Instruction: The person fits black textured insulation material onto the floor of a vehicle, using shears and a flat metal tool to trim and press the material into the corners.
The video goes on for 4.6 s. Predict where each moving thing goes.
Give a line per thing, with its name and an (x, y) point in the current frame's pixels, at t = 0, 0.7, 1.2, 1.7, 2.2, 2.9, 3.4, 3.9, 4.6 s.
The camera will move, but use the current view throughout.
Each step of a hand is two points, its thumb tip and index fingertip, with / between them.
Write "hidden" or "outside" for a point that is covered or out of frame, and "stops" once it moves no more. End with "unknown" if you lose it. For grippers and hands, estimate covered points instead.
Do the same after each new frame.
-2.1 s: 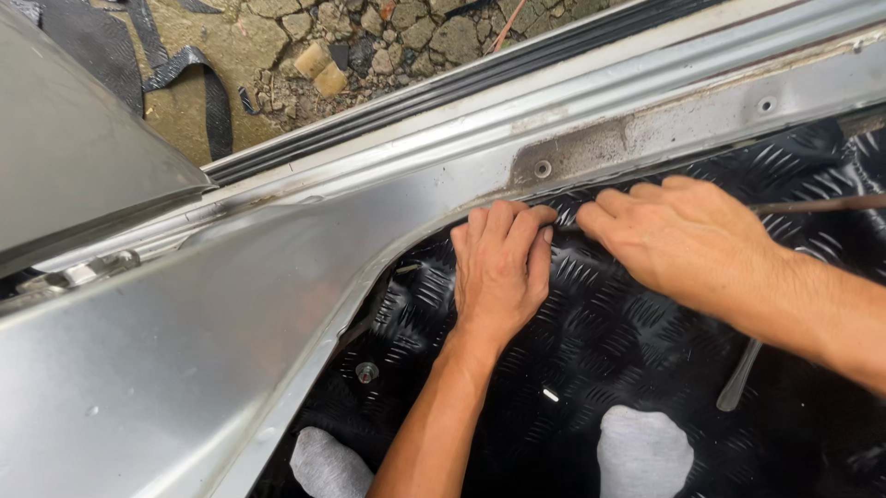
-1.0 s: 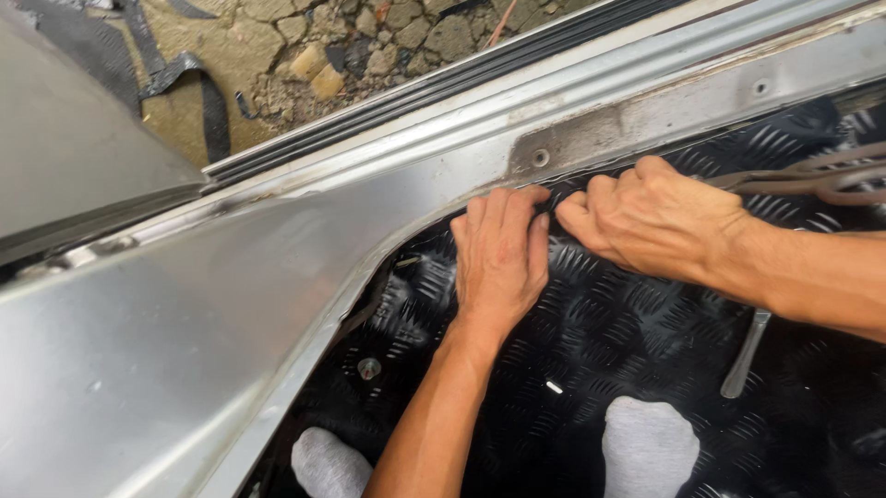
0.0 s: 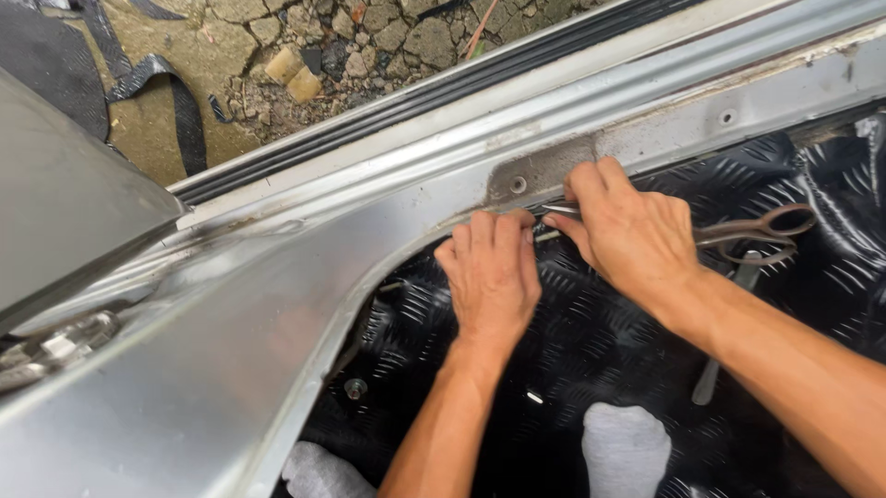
large metal shears: (685, 231) (691, 297) (687, 306) (698, 303) (682, 301) (677, 288) (671, 294) (667, 294) (672, 278)
left hand: (528, 235)/(527, 219) (545, 274)/(548, 244) (544, 291)/(547, 246) (542, 294)/(550, 247) (538, 290)/(545, 240) (536, 285)/(546, 247) (539, 285)/(543, 246) (542, 297)/(544, 248) (543, 296)/(551, 244)
right hand: (547, 222)/(576, 196) (579, 286)/(567, 229) (579, 311)/(553, 241) (584, 297)/(566, 244) (585, 288)/(567, 234) (575, 276)/(561, 238) (575, 284)/(555, 243) (577, 292)/(561, 244) (571, 227)/(592, 217)

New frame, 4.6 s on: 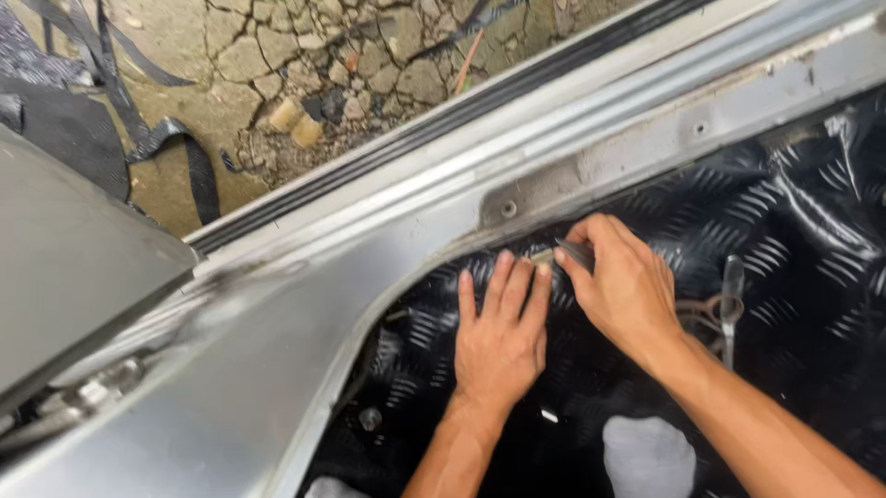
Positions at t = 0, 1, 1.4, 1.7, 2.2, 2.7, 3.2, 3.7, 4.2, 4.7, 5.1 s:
large metal shears: (662, 295) (580, 347) (539, 297) (522, 257) (527, 255) (504, 255) (558, 304) (531, 282) (606, 344) (645, 399) (645, 399)
black diamond-textured insulation mat: (595, 362) (595, 362) (595, 362) (595, 362) (595, 362) (595, 362) (595, 362) (595, 362) (595, 362) (595, 362) (691, 329)
left hand: (540, 318)/(542, 268) (395, 356)/(385, 326) (383, 345)/(382, 327) (388, 332)/(384, 317) (385, 350)/(366, 324) (384, 350)/(385, 317) (376, 358)/(384, 323) (385, 356)/(377, 320) (436, 383)/(425, 333) (556, 342)/(550, 296) (662, 250)/(677, 213)
right hand: (561, 250)/(580, 239) (477, 353)/(474, 330) (422, 316)/(431, 306) (429, 311)/(426, 303) (436, 316)/(426, 305) (425, 317)/(417, 299) (440, 317)/(457, 303) (415, 307)/(439, 291) (501, 379)/(503, 342) (706, 269)/(728, 209) (748, 220)/(749, 199)

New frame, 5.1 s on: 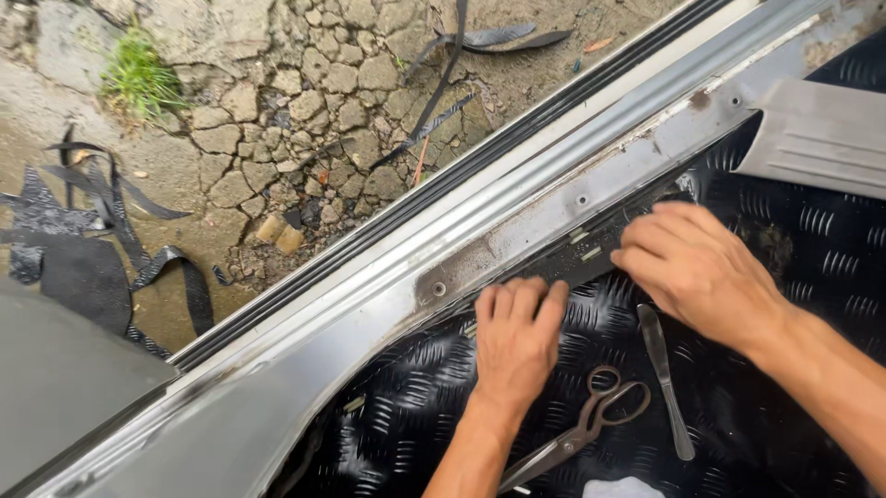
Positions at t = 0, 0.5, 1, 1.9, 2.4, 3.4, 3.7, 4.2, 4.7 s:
large metal shears: (574, 441) (574, 441) (574, 441) (574, 441) (599, 429) (703, 303) (768, 225) (751, 189) (724, 197)
black diamond-textured insulation mat: (637, 367) (650, 381) (654, 369) (651, 386) (639, 368) (643, 374) (639, 363) stops
left hand: (558, 306)/(561, 275) (552, 317)/(561, 293) (591, 285)/(572, 270) (599, 261)/(593, 244) (603, 339)/(605, 295) (587, 265)/(581, 257) (580, 266)/(581, 254) (582, 264)/(582, 260) (585, 261)/(583, 255)
right hand: (624, 272)/(619, 256) (621, 287)/(602, 249) (610, 274)/(599, 245) (554, 434)/(551, 398) (531, 459)/(520, 438) (700, 305)/(670, 277) (660, 269)/(639, 252) (655, 251)/(642, 240) (635, 254)/(630, 246)

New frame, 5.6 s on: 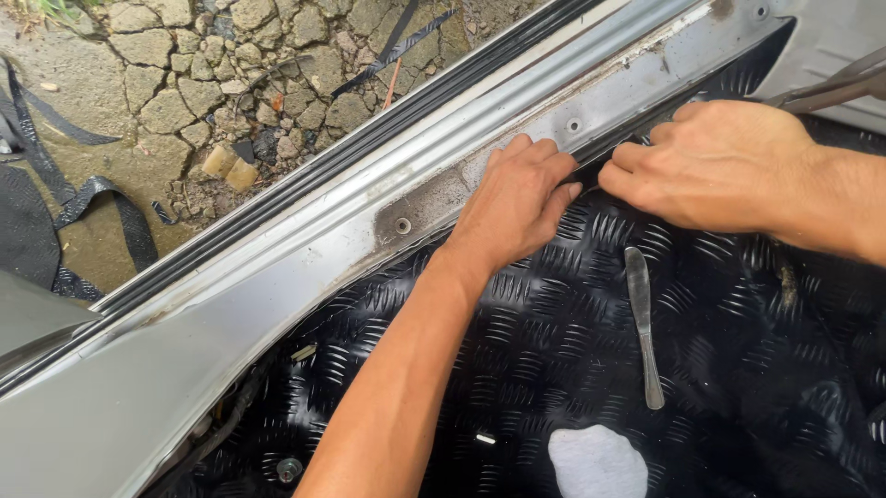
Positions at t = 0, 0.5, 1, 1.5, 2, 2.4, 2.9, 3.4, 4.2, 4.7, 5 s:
large metal shears: (761, 108) (739, 104) (727, 133) (716, 159) (711, 160) (725, 166) (732, 165) (717, 152) (718, 113) (733, 180) (733, 168)
left hand: (576, 191)/(567, 184) (572, 194)/(564, 187) (570, 197)/(564, 183) (572, 229)/(575, 206) (577, 217)/(571, 212) (574, 223)/(573, 215) (565, 224)/(579, 206) (576, 250)/(585, 209) (577, 243)/(582, 208) (574, 218)/(580, 204) (582, 210)/(576, 198)
right hand: (656, 184)/(649, 169) (622, 182)/(635, 175) (641, 171)/(679, 132) (610, 208)/(598, 183) (601, 206)/(608, 191) (603, 206)/(597, 184) (619, 198)/(615, 180) (606, 187)/(597, 174) (589, 145)/(594, 126) (637, 230)/(615, 185) (617, 209)/(611, 181)

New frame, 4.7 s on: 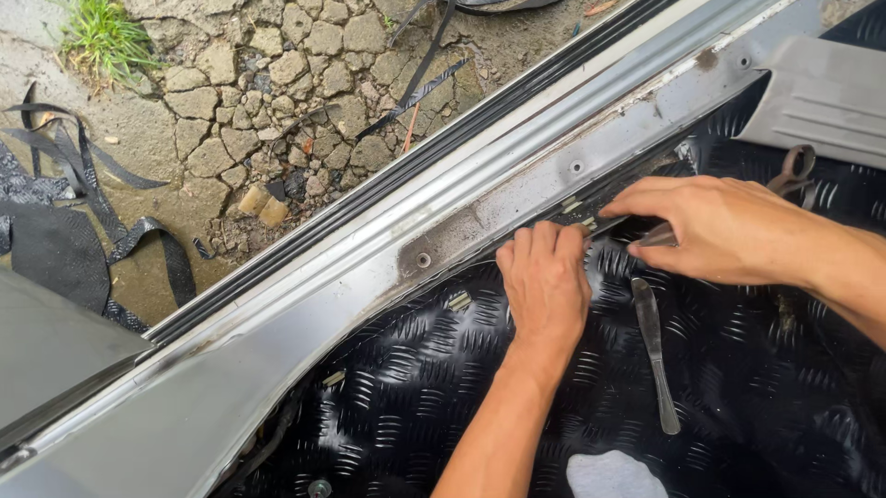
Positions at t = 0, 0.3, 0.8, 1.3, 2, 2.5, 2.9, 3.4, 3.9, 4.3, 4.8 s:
large metal shears: (727, 210) (724, 199) (721, 201) (721, 192) (727, 197) (712, 197) (723, 195) (724, 201) (724, 202) (764, 195) (736, 170)
left hand: (579, 246)/(585, 232) (586, 238)/(580, 227) (576, 269)/(589, 233) (575, 231)/(572, 222) (583, 233)/(570, 218) (579, 236)/(570, 215) (585, 234)/(578, 221) (579, 226)/(575, 227) (568, 231)/(560, 227) (565, 230)/(563, 216) (563, 226)/(561, 214)
right hand: (640, 256)/(618, 214) (620, 236)/(614, 210) (622, 231)/(613, 217) (623, 207)/(621, 203) (607, 219)/(614, 203) (612, 227)/(623, 211) (606, 220)/(612, 201) (619, 216)/(617, 198) (602, 224)/(614, 191) (622, 246)/(624, 214) (635, 229)/(618, 216)

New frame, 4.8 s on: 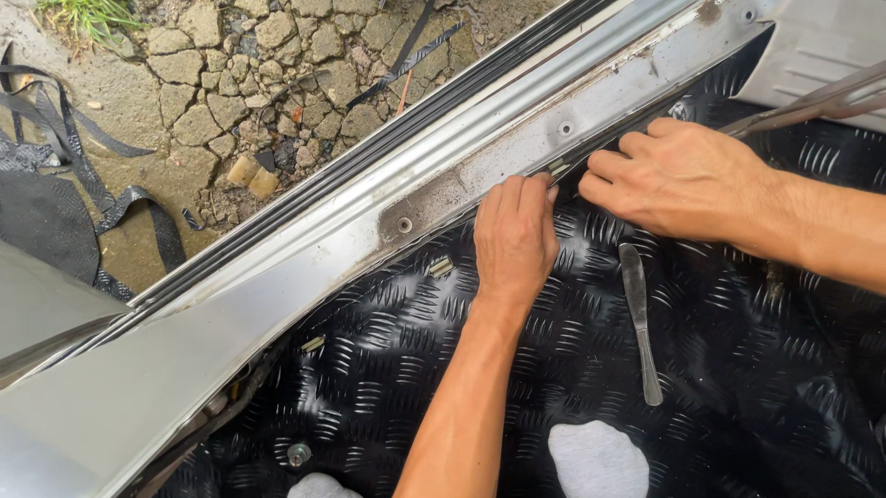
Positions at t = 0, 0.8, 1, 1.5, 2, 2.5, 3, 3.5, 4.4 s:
large metal shears: (731, 133) (727, 132) (721, 132) (712, 125) (716, 130) (789, 89) (714, 151) (710, 173) (717, 168)
left hand: (551, 193)/(548, 181) (552, 192)/(549, 180) (551, 193)/(550, 183) (548, 192)/(546, 179) (548, 192)/(547, 181) (564, 201)/(555, 179) (562, 209)/(553, 190) (553, 204)/(546, 197) (568, 197)/(558, 189)
right hand: (625, 198)/(608, 184) (620, 202)/(598, 188) (606, 200)/(603, 192) (595, 191)/(613, 178) (612, 199)/(598, 189) (617, 164)/(643, 125) (594, 191)/(603, 175) (587, 199)/(606, 178) (587, 194)/(600, 174)

